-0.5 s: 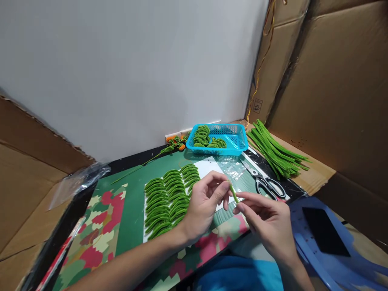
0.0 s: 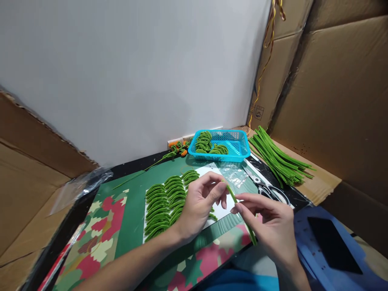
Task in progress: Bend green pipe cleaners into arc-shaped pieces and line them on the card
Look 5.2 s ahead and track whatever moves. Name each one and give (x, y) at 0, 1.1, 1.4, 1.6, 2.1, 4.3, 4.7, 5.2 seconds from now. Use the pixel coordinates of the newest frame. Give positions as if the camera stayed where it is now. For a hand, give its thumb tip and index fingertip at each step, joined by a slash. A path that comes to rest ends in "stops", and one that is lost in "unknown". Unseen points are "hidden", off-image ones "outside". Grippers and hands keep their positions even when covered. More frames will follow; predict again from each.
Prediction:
single green pipe cleaner: (242, 214) (236, 228) (235, 222) (236, 218) (235, 221) hidden (231, 215) (231, 215)
left hand: (226, 183)/(227, 189) (229, 184)/(223, 198) (229, 181)/(223, 190) (222, 175)/(221, 186) (227, 185)/(223, 190) (161, 157)/(162, 159) (161, 164)/(161, 165) (154, 162)/(155, 165)
right hand: (236, 205)/(233, 200) (230, 216)/(224, 201) (229, 213)/(224, 200) (233, 211)/(230, 202) (232, 212)/(232, 206) unknown

